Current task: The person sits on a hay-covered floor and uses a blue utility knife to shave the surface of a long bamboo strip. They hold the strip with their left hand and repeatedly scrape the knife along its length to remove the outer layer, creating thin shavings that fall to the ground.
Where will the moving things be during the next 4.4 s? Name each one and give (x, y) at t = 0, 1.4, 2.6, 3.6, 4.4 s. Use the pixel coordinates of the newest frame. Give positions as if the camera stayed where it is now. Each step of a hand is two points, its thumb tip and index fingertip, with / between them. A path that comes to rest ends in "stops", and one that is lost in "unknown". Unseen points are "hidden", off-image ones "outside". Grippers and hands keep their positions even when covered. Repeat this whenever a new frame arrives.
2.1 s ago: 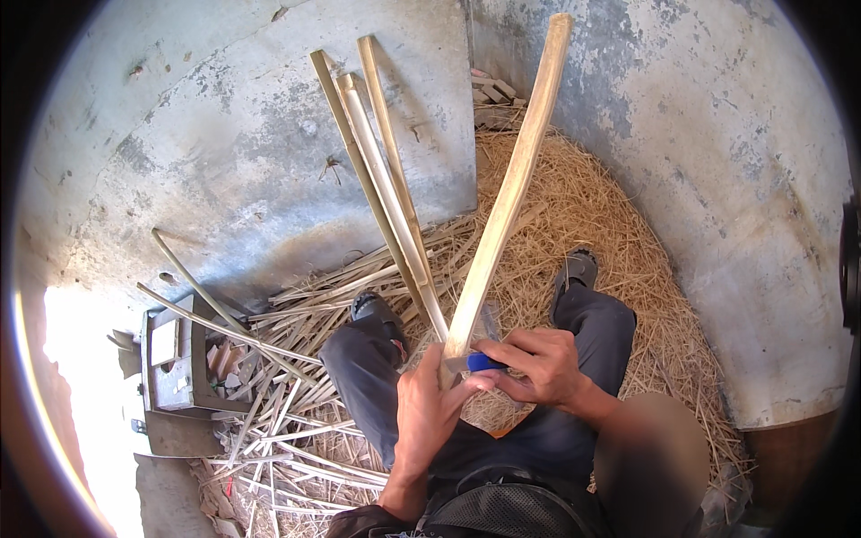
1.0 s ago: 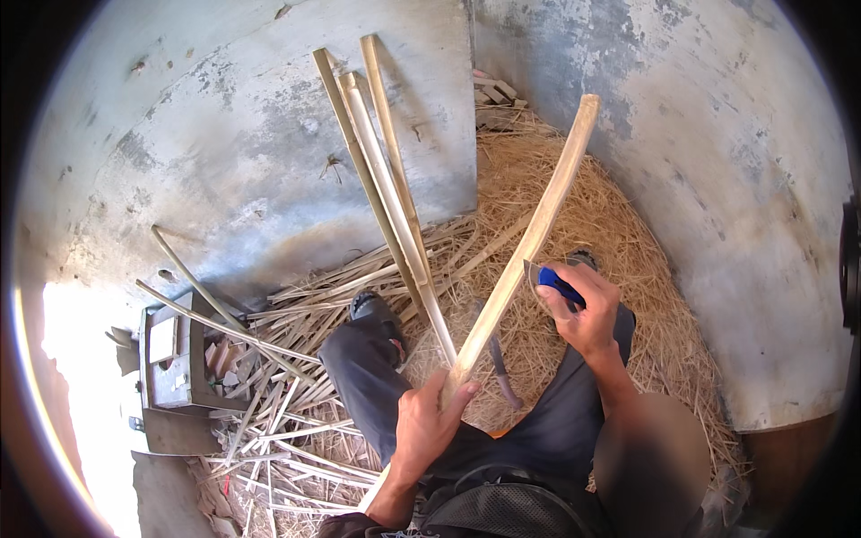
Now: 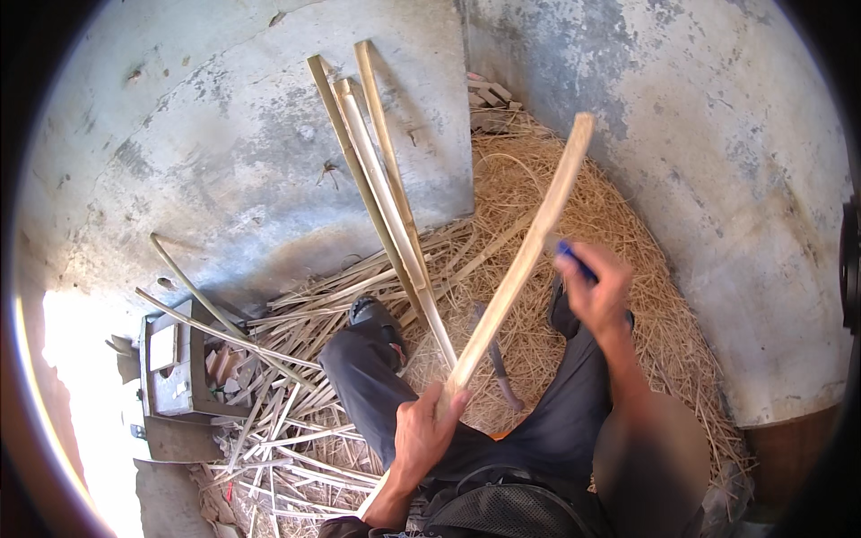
long bamboo strip: (502, 301) (498, 249) (498, 285) (487, 291) (503, 308)
blue utility knife: (572, 257) (493, 348) (521, 310) (628, 194) (622, 192)
left hand: (468, 395)/(445, 408) (472, 360)/(450, 376) (467, 386)/(444, 400) (440, 405)/(433, 423) (456, 399)/(439, 406)
right hand: (559, 255)/(569, 238) (484, 361)/(492, 334) (509, 319)/(520, 297) (620, 191)/(616, 192) (600, 170)/(593, 169)

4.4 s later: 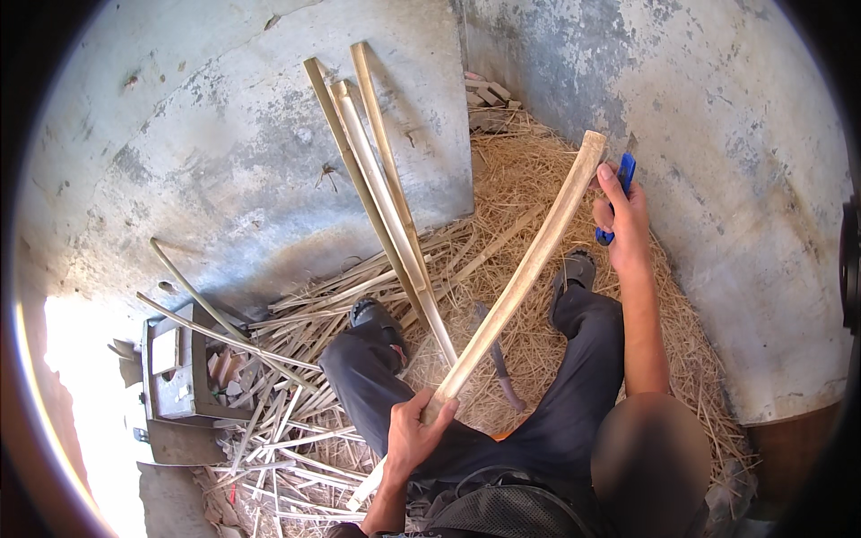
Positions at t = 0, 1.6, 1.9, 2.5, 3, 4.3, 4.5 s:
long bamboo strip: (502, 309) (488, 305) (491, 308) (487, 311) (436, 263) (467, 231) (464, 230)
blue utility knife: (620, 191) (606, 202) (608, 199) (610, 196) (605, 211) (463, 368) (462, 364)
left hand: (455, 402)/(439, 408) (445, 401)/(424, 411) (446, 402)/(427, 411) (443, 402)/(424, 412) (411, 388)/(409, 408) (464, 373)/(448, 363) (466, 366)/(449, 360)
right hand: (598, 170)/(591, 168) (575, 190)/(574, 183) (571, 191)/(573, 182) (585, 194)/(573, 181) (574, 205)/(566, 184) (463, 381)/(461, 352) (465, 378)/(463, 351)

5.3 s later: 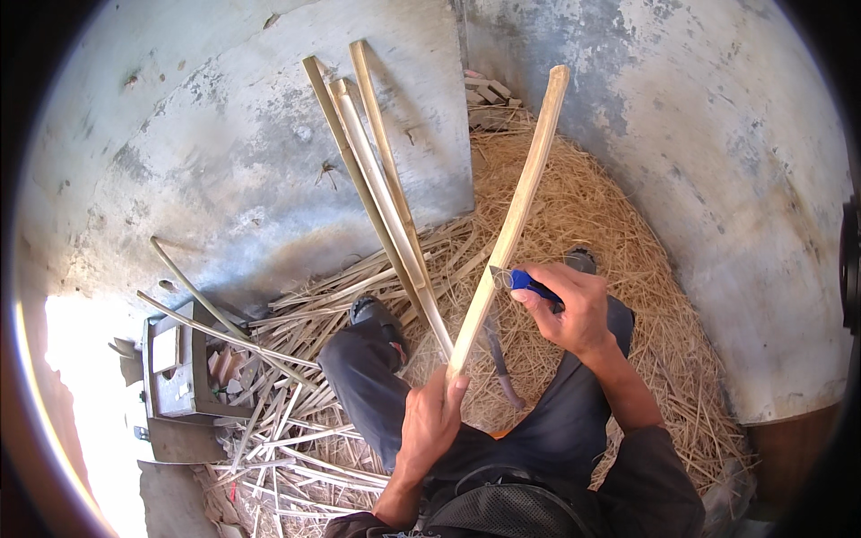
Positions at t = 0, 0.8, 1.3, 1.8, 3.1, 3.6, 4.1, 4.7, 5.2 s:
long bamboo strip: (500, 258) (491, 271) (486, 284) (487, 289) (504, 283) (506, 265) (501, 248) (499, 249) (502, 263)
blue utility knife: (526, 282) (520, 283) (535, 243) (566, 173) (557, 263) (514, 325) (488, 351) (495, 339) (512, 309)
left hand: (464, 375)/(456, 380) (452, 389)/(444, 390) (444, 403)/(435, 410) (438, 412)/(431, 424) (473, 381)/(451, 376) (477, 366)/(456, 363) (478, 361)/(454, 359) (473, 356)/(450, 373) (470, 366)/(446, 381)
right hand: (513, 293)/(524, 270) (508, 295)/(518, 272) (525, 252)/(536, 230) (552, 175)/(559, 164) (516, 279)/(508, 273) (499, 341)/(503, 310) (485, 364)/(485, 335) (488, 353)/(495, 322) (505, 320)/(514, 294)

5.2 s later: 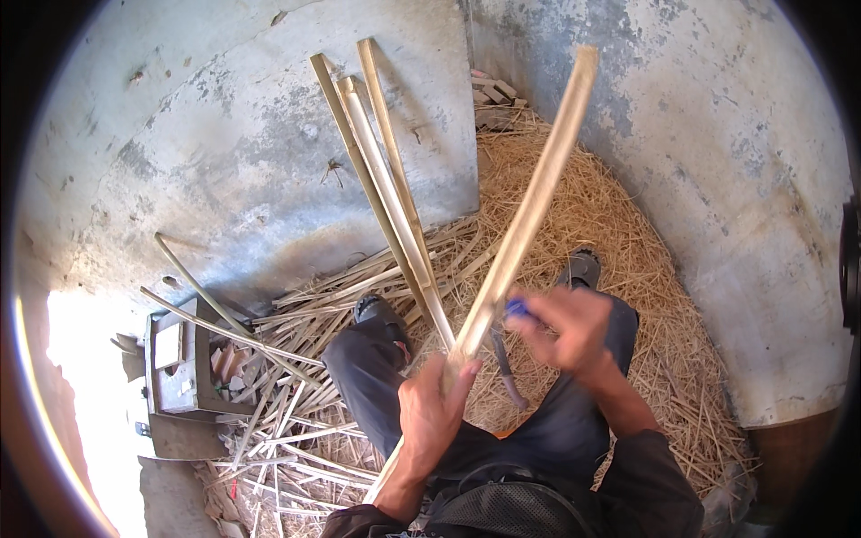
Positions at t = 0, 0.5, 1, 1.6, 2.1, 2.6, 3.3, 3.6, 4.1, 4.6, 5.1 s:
long bamboo strip: (507, 262) (503, 309) (491, 290) (515, 245) (514, 238) (518, 239) (516, 247) (530, 288) (515, 243) (521, 251) (517, 255)
blue utility knife: (518, 308) (585, 209) (605, 203) (508, 334) (495, 344) (498, 343) (506, 328) (623, 220) (507, 349) (502, 351) (512, 328)
left hand: (475, 365)/(451, 381) (466, 399)/(446, 411) (452, 401)/(440, 415) (479, 364)/(463, 366) (475, 357)/(464, 358) (476, 357)/(466, 350) (473, 362)/(461, 362) (468, 403)/(459, 399) (464, 369)/(458, 353) (479, 368)/(461, 350) (467, 369)/(462, 359)
right hand: (511, 319)/(520, 294) (572, 207)/(577, 193) (603, 202)/(596, 208) (498, 349)/(510, 323) (488, 359)/(501, 332) (490, 358)/(503, 331) (500, 336)/(515, 311) (611, 217)/(610, 212) (492, 362)/(503, 337) (490, 364)/(501, 339) (499, 342)/(514, 317)

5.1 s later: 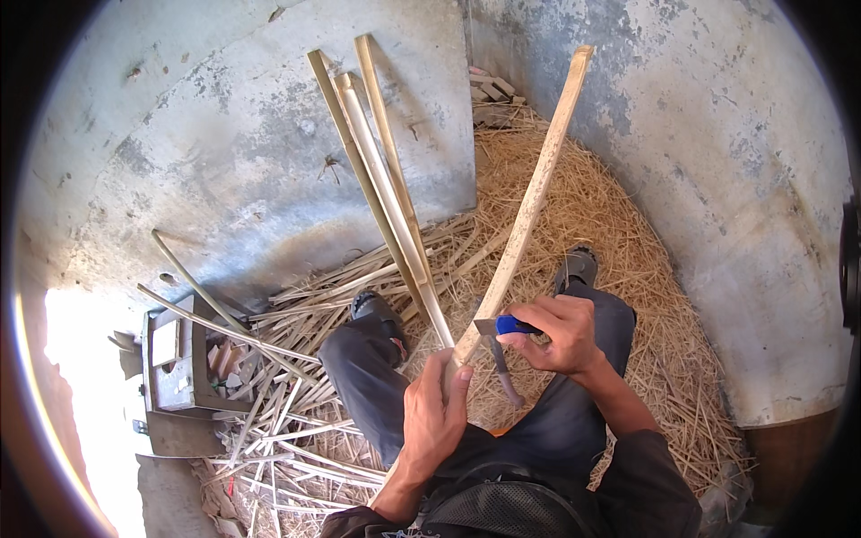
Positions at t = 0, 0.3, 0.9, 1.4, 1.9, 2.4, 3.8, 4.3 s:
long bamboo strip: (514, 252) (508, 255) (509, 275) (505, 288) (497, 289) (506, 237) (508, 261) (511, 303)
blue utility knife: (509, 325) (506, 325) (545, 266) (565, 219) (632, 183) (491, 340) (545, 259) (596, 171)
left hand: (463, 366)/(458, 356) (459, 369)/(453, 360) (455, 394)/(449, 389) (447, 411)/(441, 405) (436, 405)/(451, 415) (448, 361)/(465, 365) (450, 392)/(448, 390) (444, 426)/(444, 425)
right hand: (496, 339)/(510, 314) (494, 338)/(508, 314) (531, 273)/(543, 257) (553, 223)/(558, 206) (626, 176)/(614, 184) (480, 355)/(491, 331) (529, 261)/(541, 249) (580, 164)/(584, 169)

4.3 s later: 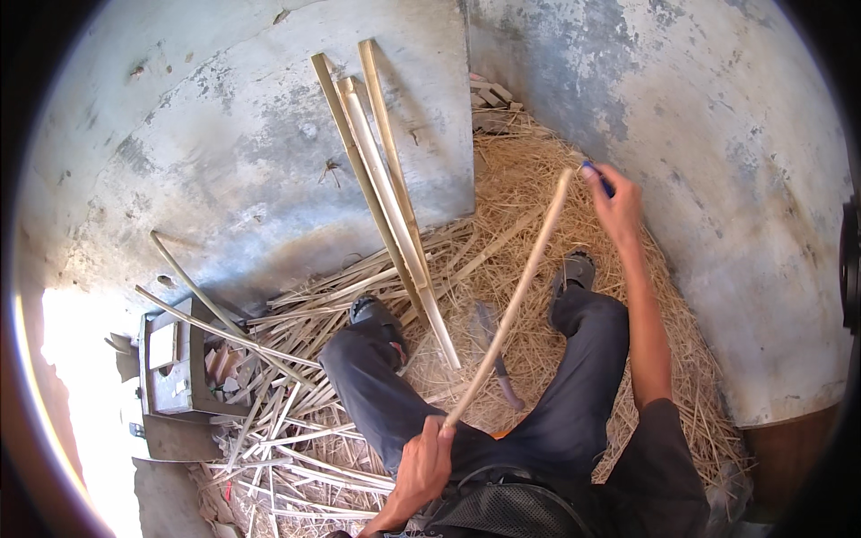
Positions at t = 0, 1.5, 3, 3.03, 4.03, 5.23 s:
long bamboo strip: (514, 305) (521, 280) (495, 242) (495, 242) (491, 246) (501, 274)
blue utility knife: (597, 176) (562, 244) (497, 322) (497, 322) (493, 317) (548, 255)
left hand: (448, 428)/(447, 427) (490, 395)/(480, 370) (477, 342)/(450, 326) (476, 342)/(450, 326) (467, 344)/(444, 330) (466, 377)/(443, 363)
right hand: (581, 169)/(585, 174) (532, 261)/(521, 250) (488, 337)/(496, 310) (488, 337)/(497, 310) (485, 332)/(497, 307) (533, 258)/(543, 244)

